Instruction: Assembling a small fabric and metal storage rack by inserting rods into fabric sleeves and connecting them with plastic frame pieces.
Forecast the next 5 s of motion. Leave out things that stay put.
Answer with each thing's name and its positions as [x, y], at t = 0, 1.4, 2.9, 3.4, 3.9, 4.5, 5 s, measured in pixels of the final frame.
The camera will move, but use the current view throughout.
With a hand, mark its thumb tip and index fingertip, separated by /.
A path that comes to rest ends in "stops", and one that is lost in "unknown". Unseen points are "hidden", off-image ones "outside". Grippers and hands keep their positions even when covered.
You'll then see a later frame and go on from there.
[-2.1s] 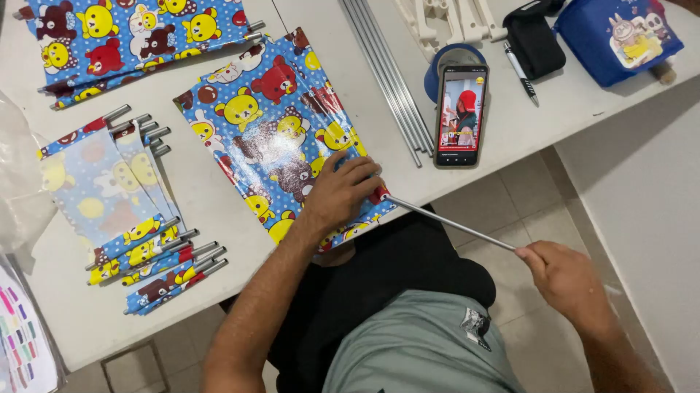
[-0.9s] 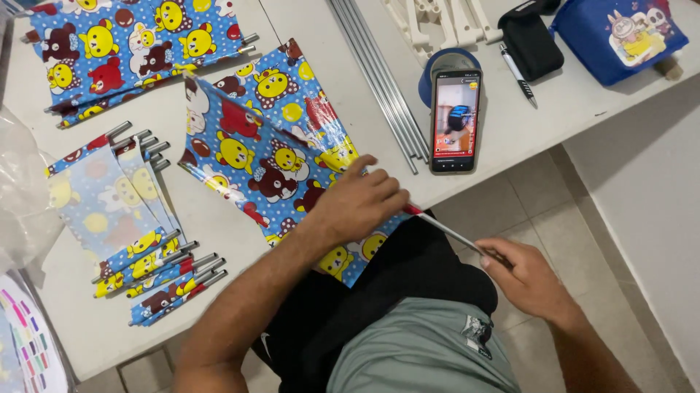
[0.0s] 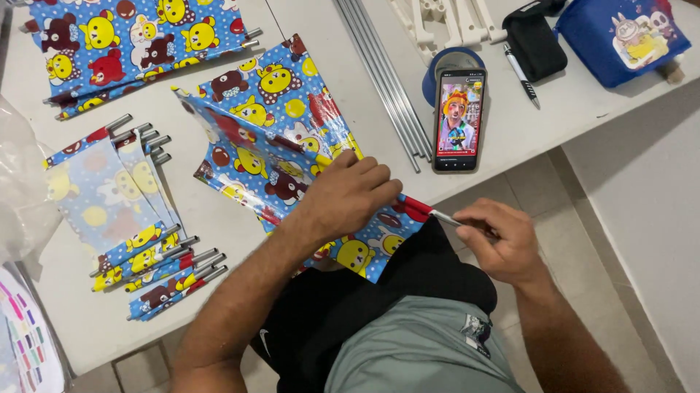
blue cartoon-bear fabric panel: [301, 183] [252, 157] [256, 149] [260, 148] [261, 146] [280, 154] [297, 164]
silver metal rod: [443, 217] [254, 109] [267, 105] [267, 105] [267, 105] [286, 112] [291, 122]
silver metal rod: hidden [365, 73] [440, 233] [439, 233] [442, 230] [382, 230] [286, 211]
left hand: [400, 201]/[394, 190] [312, 120]/[331, 107] [318, 206]/[321, 203] [326, 209]/[326, 202] [343, 219]/[341, 209] [334, 216]/[339, 214] [357, 219]/[362, 218]
right hand: [455, 227]/[453, 215] [389, 195]/[394, 171] [524, 263]/[517, 259] [527, 262]/[521, 258] [532, 243]/[532, 236] [456, 253]/[439, 238] [384, 211]/[394, 219]

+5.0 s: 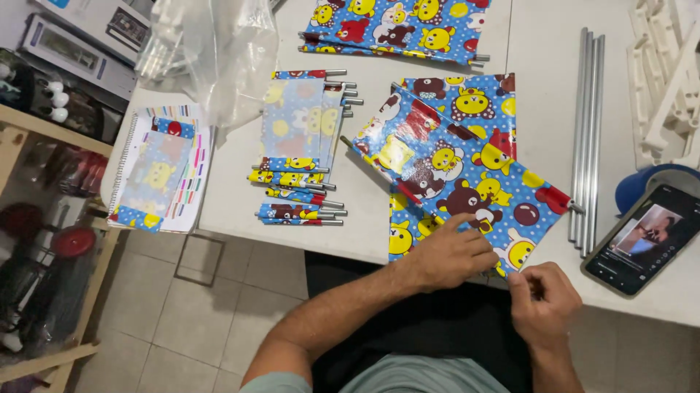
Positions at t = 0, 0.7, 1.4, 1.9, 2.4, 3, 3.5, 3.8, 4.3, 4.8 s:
blue cartoon-bear fabric panel: [455, 180] [449, 182] [432, 83] [423, 29] [415, 41] stops
silver metal rod: [483, 145] [497, 139] hidden hidden hidden hidden hidden hidden hidden hidden
silver metal rod: [432, 213] [457, 219] hidden hidden hidden hidden hidden hidden hidden hidden
left hand: [485, 260]/[490, 261] [453, 250]/[470, 243] unknown
right hand: [517, 269]/[521, 282] [523, 272]/[525, 284] [646, 253]/[672, 249] [686, 271]/outside [646, 280]/[659, 267] [626, 268]/[664, 257] [654, 255]/outside [652, 265]/[673, 252] [630, 289]/[650, 294] [631, 290]/[685, 263]

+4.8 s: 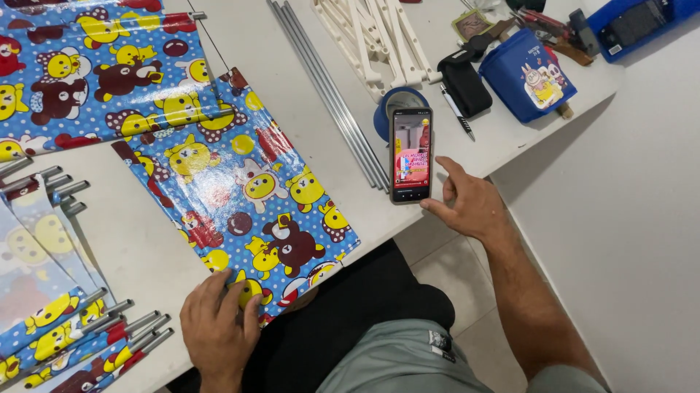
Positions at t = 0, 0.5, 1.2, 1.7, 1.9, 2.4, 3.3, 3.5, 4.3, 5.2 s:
right hand: [425, 202]/[438, 161] [424, 213]/[435, 180] [422, 213]/[430, 178] [412, 228]/[415, 194] [398, 232]/[403, 192] [415, 224]/[422, 188] [421, 215]/[433, 181] [423, 200]/[439, 155] [418, 206]/[431, 173] [414, 198]/[433, 149]

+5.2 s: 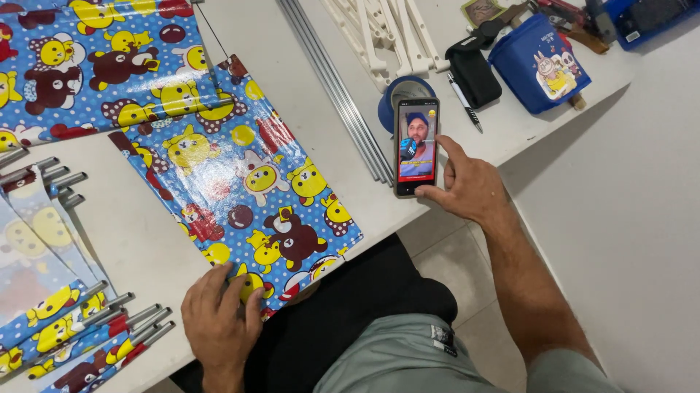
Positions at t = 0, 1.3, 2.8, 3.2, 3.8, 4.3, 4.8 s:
left hand: [261, 289]/[243, 275] [260, 290]/[242, 276] [260, 291]/[242, 277] [259, 289]/[242, 276] [259, 289]/[243, 277] [334, 343]/[333, 333] [354, 334]/[339, 320]
right hand: [416, 191]/[437, 141] [421, 201]/[436, 161] [419, 191]/[436, 147] [419, 195]/[434, 155] [420, 194]/[439, 154] [411, 194]/[427, 150] [401, 197]/[414, 153]

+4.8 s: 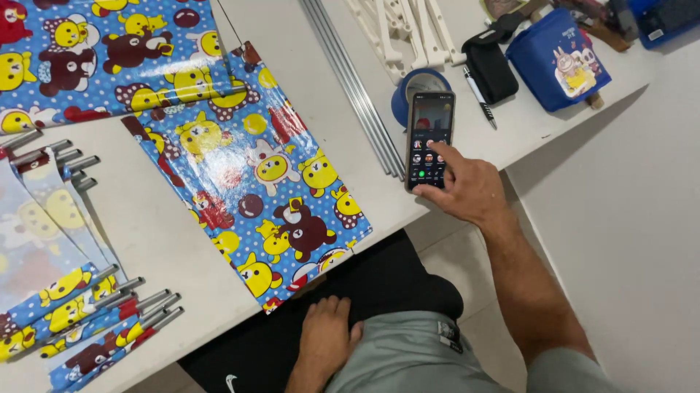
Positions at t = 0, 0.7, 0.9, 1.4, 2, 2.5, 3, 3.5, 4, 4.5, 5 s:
blue cartoon-bear fabric panel: [248, 176] [248, 176] [248, 176] [248, 176] [248, 176] [248, 176] [248, 176] [248, 176] [248, 176] [253, 181] [260, 207]
left hand: [362, 325]/[348, 311] [357, 318]/[347, 315] [353, 318]/[347, 318] [356, 317]/[352, 313] [359, 312]/[353, 309] [360, 312]/[354, 305] [359, 313]/[353, 305] [362, 312]/[354, 305] [291, 294]/[281, 296] [285, 274]/[259, 251] [285, 301]/[267, 274]
right hand: [416, 191]/[430, 147] [426, 218]/[436, 179] [424, 221]/[432, 179] [434, 207]/[447, 166] [425, 190]/[442, 151] [431, 187]/[451, 152] [433, 194]/[449, 155] [403, 222]/[424, 221] [353, 233]/[363, 211] [351, 239]/[353, 215] [354, 193]/[362, 167]

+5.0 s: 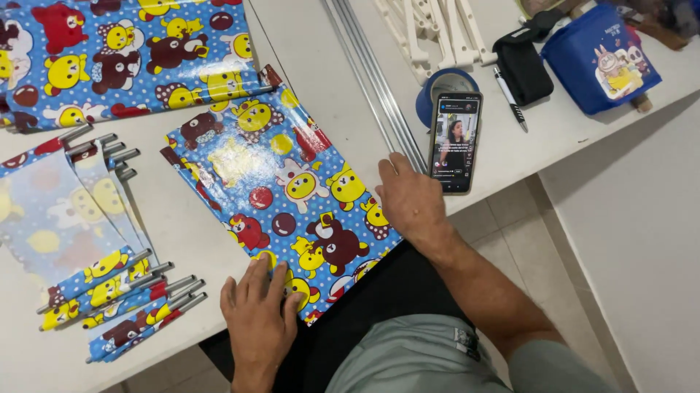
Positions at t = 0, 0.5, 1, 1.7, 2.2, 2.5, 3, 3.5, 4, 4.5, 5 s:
blue cartoon-bear fabric panel: [279, 196] [279, 196] [279, 196] [277, 194] [282, 206] [168, 294] [186, 230] [214, 231] [213, 230] [218, 227] [228, 230]
silver metal rod: [359, 76] [343, 88] [319, 98] [323, 116] [305, 106] [277, 104] [341, 179] [412, 221] [407, 219] [426, 223] [406, 228]
silver metal rod: [365, 74] [352, 83] [337, 98] [338, 115] [366, 108] [356, 103] [387, 115] [444, 175] [438, 173] [437, 186] [388, 179]
left hand: [299, 293]/[284, 265] [283, 304]/[282, 275] [299, 316]/[307, 298] [266, 292]/[276, 282] [246, 290]/[256, 281] [195, 339]/[193, 323] [325, 190]/[307, 180] [320, 209]/[307, 187] [314, 211]/[309, 193] [333, 206]/[330, 200] [363, 220]/[358, 215]
right hand: [374, 191]/[383, 165] [368, 179]/[385, 157] [368, 186]/[379, 188] [401, 237]/[379, 218] [408, 231]/[402, 225] [415, 224]/[404, 224] [450, 229]/[443, 226] [500, 243]/[502, 240] [502, 242]/[504, 239] [513, 241]/[519, 242] [463, 245]/[469, 236]

